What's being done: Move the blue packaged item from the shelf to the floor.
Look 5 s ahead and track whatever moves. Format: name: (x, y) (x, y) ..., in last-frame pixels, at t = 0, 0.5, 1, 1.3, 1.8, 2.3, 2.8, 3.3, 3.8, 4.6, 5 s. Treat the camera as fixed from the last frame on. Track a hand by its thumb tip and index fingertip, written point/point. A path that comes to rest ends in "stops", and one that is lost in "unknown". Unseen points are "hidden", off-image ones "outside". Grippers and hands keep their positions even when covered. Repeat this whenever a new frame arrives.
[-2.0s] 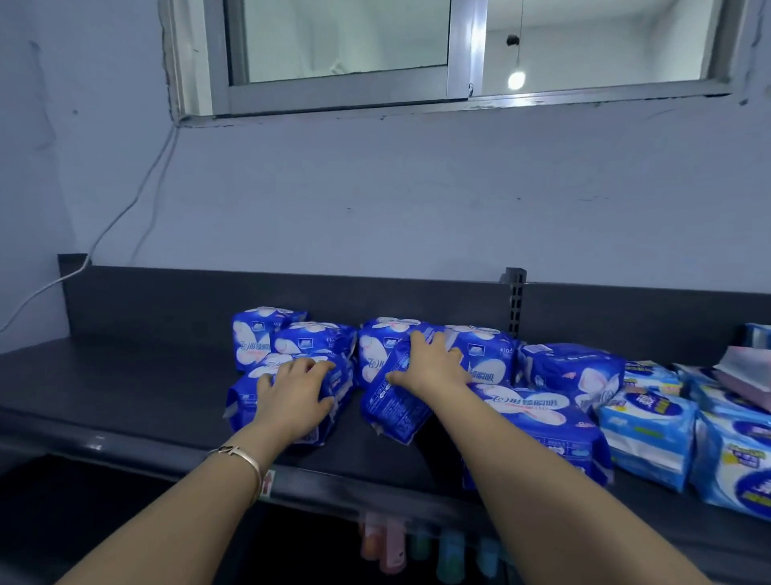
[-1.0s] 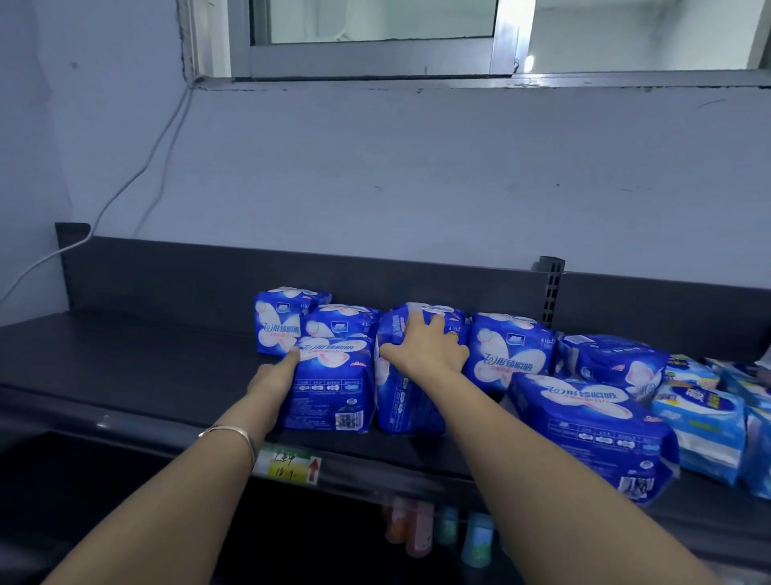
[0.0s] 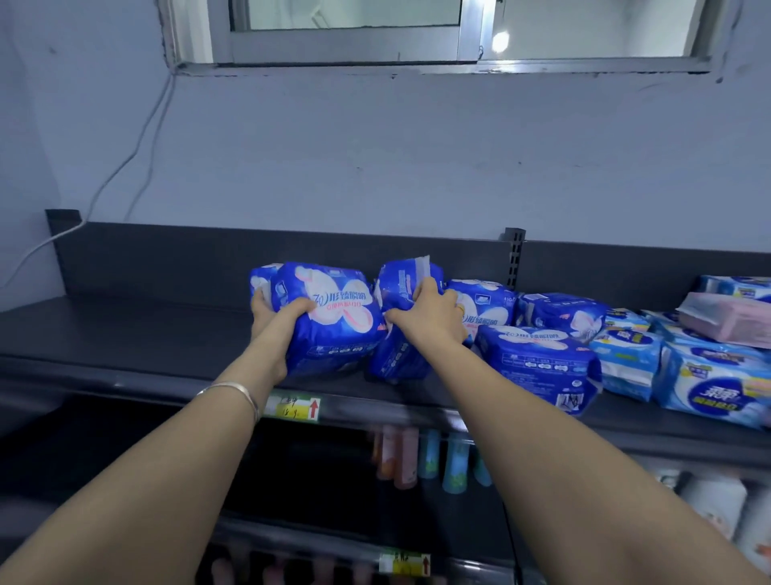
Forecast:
dark blue butterfly pad pack: (328, 317) (351, 434) outside outside outside outside outside stops
dark blue butterfly pad pack: (406, 321) (463, 469) outside outside outside outside outside stops
dark blue butterfly pad pack: (540, 367) (540, 367) (540, 367) (540, 367) (540, 367) (540, 367) (540, 367) (540, 367) (540, 367) (518, 375) (519, 354)
left hand: (315, 301)/(271, 288) (355, 416)/(277, 377) outside outside outside outside outside (489, 444)/(482, 443) (502, 369)/(497, 355) (508, 331)/(495, 337) (529, 320)/(509, 314)
right hand: (388, 313)/(419, 297) (449, 469)/(476, 423) outside outside outside outside outside (560, 442)/(553, 436) (572, 351)/(561, 349) (539, 332)/(545, 322) (562, 301)/(561, 307)

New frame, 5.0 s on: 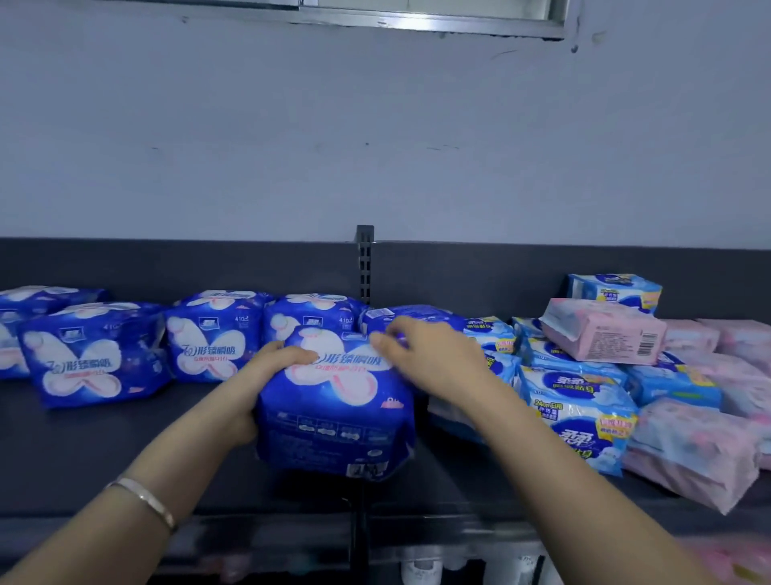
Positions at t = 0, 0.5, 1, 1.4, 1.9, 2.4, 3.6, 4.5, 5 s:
dark blue butterfly pad pack: (336, 404) (341, 410) (326, 422) (314, 424) (74, 578) hidden outside outside outside
dark blue butterfly pad pack: (407, 320) (404, 345) (392, 351) (388, 341) (335, 365) outside outside outside outside
left hand: (321, 365)/(316, 349) (325, 366)/(307, 348) (305, 373)/(279, 365) (284, 374)/(259, 366) (76, 440)/(61, 405) outside outside outside outside
right hand: (376, 330)/(389, 333) (374, 317)/(403, 297) (381, 308)/(411, 301) (393, 352)/(399, 282) (338, 372)/(416, 282) outside outside outside outside

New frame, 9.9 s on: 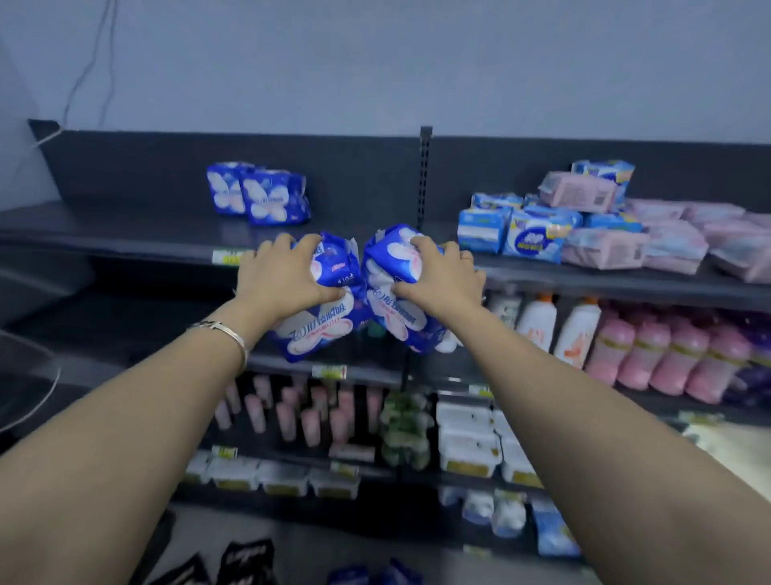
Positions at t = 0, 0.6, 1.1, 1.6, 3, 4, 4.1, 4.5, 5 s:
dark blue butterfly pad pack: (316, 299) (324, 571) outside outside hidden hidden hidden hidden hidden
dark blue butterfly pad pack: (406, 289) (412, 574) outside outside hidden hidden hidden hidden hidden
left hand: (348, 289)/(315, 234) (359, 574)/(346, 499) outside outside (366, 323)/(363, 319) (274, 203)/(276, 198) (278, 199)/(278, 191) (291, 190)/(288, 179) (245, 184)/(245, 164)
right hand: (395, 285)/(415, 240) (400, 570)/(420, 510) outside outside (398, 331)/(396, 322) (313, 199)/(310, 196) (311, 193)/(307, 189) (303, 191)/(299, 177) (264, 188)/(266, 163)

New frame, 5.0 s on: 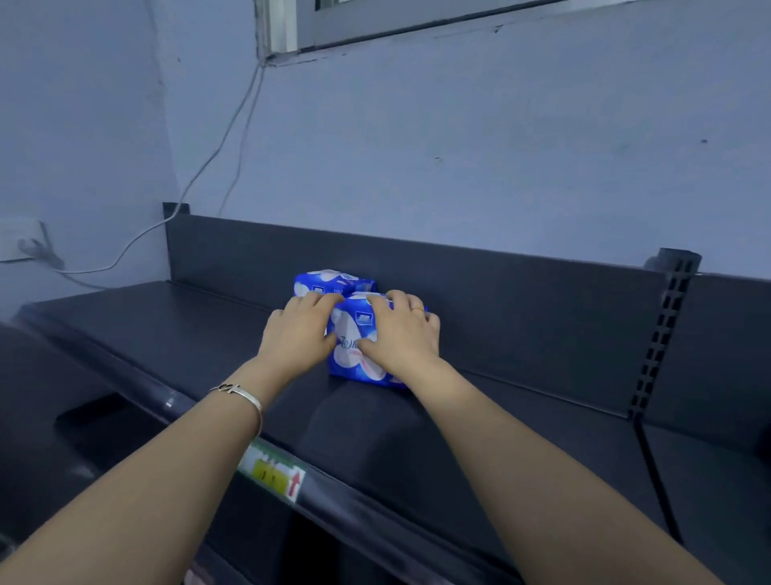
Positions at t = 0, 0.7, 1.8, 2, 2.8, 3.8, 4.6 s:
dark blue butterfly pad pack: (325, 293) (323, 306) (362, 364) (365, 364) hidden hidden hidden
dark blue butterfly pad pack: (371, 340) (379, 343) (457, 387) (461, 383) hidden hidden hidden
left hand: (329, 328)/(337, 292) (326, 306)/(336, 280) (383, 363)/(386, 304) (384, 374)/(386, 326) unknown
right hand: (357, 337)/(371, 293) (361, 343)/(383, 304) (430, 378)/(467, 334) (439, 380)/(478, 333) unknown

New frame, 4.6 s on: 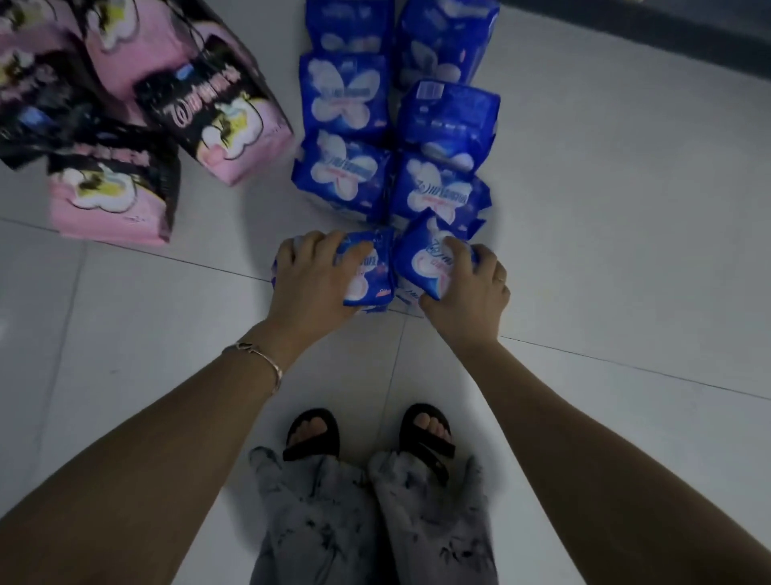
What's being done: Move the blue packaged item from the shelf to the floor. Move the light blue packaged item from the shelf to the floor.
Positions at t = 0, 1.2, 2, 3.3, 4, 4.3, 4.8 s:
dark blue butterfly pad pack: (343, 271) (352, 239) hidden hidden hidden hidden hidden
left hand: (353, 314)/(357, 248) (378, 197)/(372, 188) unknown
right hand: (419, 296)/(449, 241) (462, 201)/(470, 211) unknown

